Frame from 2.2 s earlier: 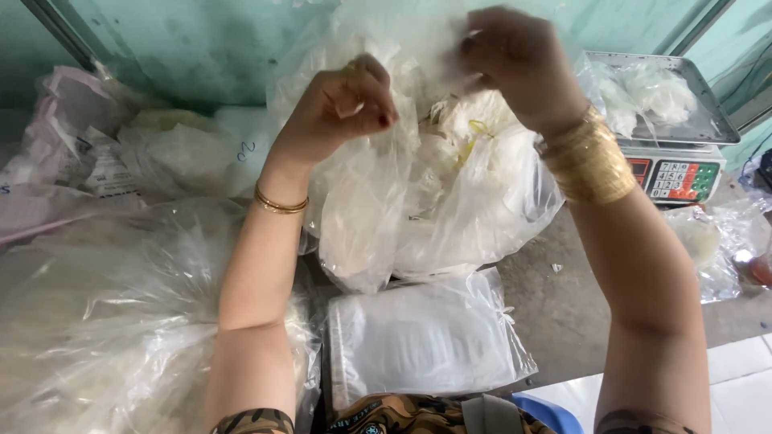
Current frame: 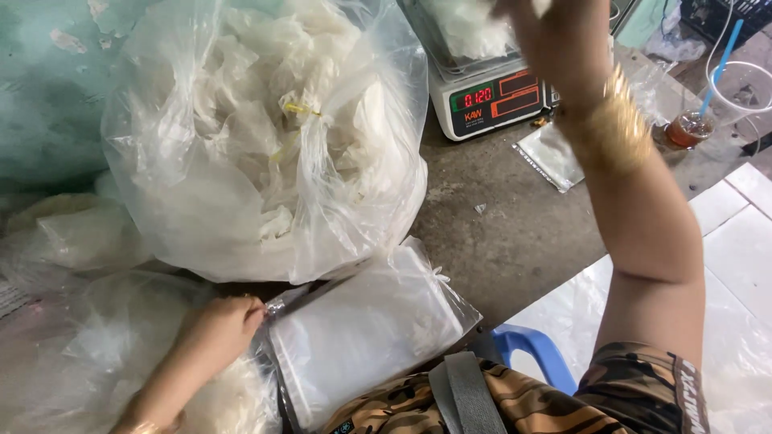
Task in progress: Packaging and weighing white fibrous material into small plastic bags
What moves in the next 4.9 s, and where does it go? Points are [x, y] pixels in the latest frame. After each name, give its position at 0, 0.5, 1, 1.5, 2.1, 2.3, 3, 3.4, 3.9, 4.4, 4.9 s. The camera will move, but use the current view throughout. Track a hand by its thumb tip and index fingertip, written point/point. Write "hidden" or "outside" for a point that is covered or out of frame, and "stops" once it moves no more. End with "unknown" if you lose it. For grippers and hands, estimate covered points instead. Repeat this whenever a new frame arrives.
small clear plastic bag: [350, 325] [279, 322] [309, 263] [330, 273] [252, 322] [230, 288] [184, 334] [207, 291] [242, 355] [202, 300] [183, 288]
large open plastic sack of white material: [271, 133] [271, 133] [271, 133] [271, 133] [271, 133] [271, 133] [271, 133] [276, 152] [235, 178] stops
handful of white translucent sheets: hidden hidden hidden hidden hidden hidden hidden hidden hidden [312, 11] [212, 138]
left hand: [260, 313]/[257, 320] [240, 284]/[294, 267] [271, 325]/[284, 277] [311, 278]/[287, 280] [205, 331]/[203, 315] [178, 272]/[173, 262] [65, 344]/[95, 332] [224, 224]/[237, 229] [257, 328]/[267, 325] [208, 218]/[229, 227] [140, 205]/[158, 200]
right hand: outside/[485, 23] [349, 261]/[314, 237] [395, 143]/[399, 150] [364, 319]/[319, 212] [305, 290]/[280, 269] [293, 244]/[259, 226] [261, 242]/[250, 233] [436, 184]/[446, 188] [351, 102]/[329, 22] [341, 8]/[337, 15] [260, 182]/[257, 180]

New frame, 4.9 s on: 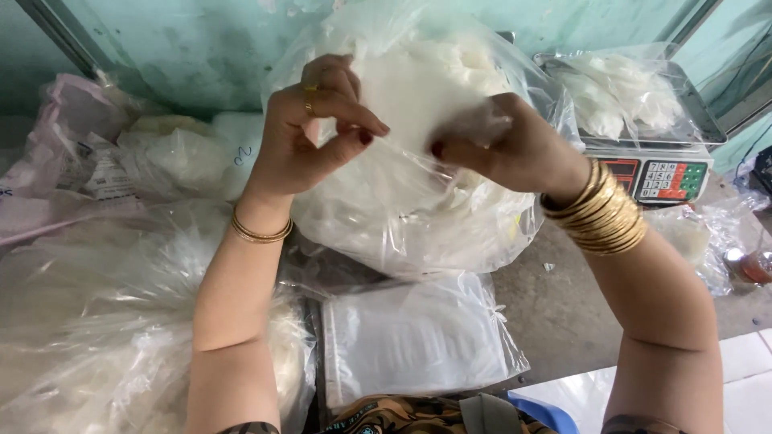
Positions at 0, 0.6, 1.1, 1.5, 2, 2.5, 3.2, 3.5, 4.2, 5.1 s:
small clear plastic bag: [368, 211] [375, 221] [360, 219] [364, 215] [354, 219] [345, 229] [342, 222] [340, 220] [349, 219] [339, 210]
handful of white translucent sheets: [416, 108] [369, 238] [357, 234] hidden hidden hidden hidden hidden hidden hidden
handful of white translucent sheets: hidden hidden [466, 136] [450, 58] [415, 111] [399, 170] hidden hidden hidden hidden
left hand: [376, 134]/[385, 135] [372, 160]/[377, 165] [364, 140]/[370, 139] [389, 114]/[399, 111] [381, 125]/[390, 124] [378, 137]/[388, 139] [327, 181]/[335, 178] [339, 159]/[345, 158] [381, 144]/[390, 141] [344, 142]/[347, 136]
right hand: [437, 155]/[429, 153] [434, 118]/[418, 120] [480, 121]/[489, 106] [470, 60]/[467, 45] [412, 162]/[445, 176] [435, 137]/[428, 145] [401, 125]/[392, 101] [391, 124]/[401, 130] [384, 181]/[371, 174] [451, 66]/[465, 75]

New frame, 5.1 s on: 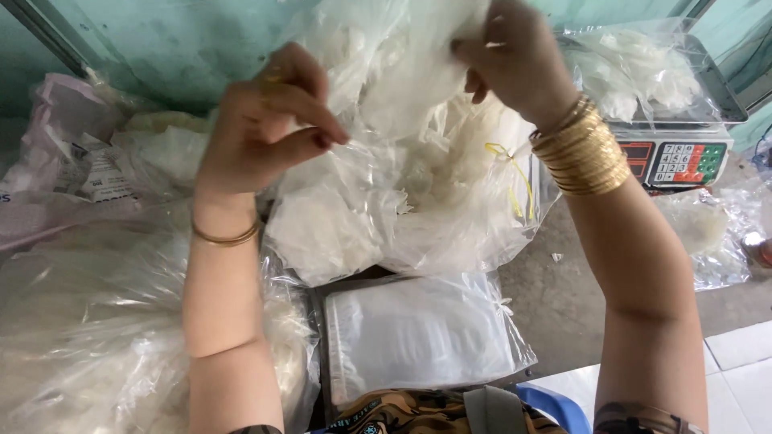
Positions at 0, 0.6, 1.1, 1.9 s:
handful of white translucent sheets: [422, 60] [395, 69] [416, 46] [366, 158]
left hand: [335, 142]/[338, 135] [327, 95]/[347, 90] [322, 74]/[334, 69] [347, 122]/[364, 120]
right hand: [451, 52]/[466, 62] [397, 120]/[390, 105] [420, 73]/[425, 50] [376, 162]/[393, 167]

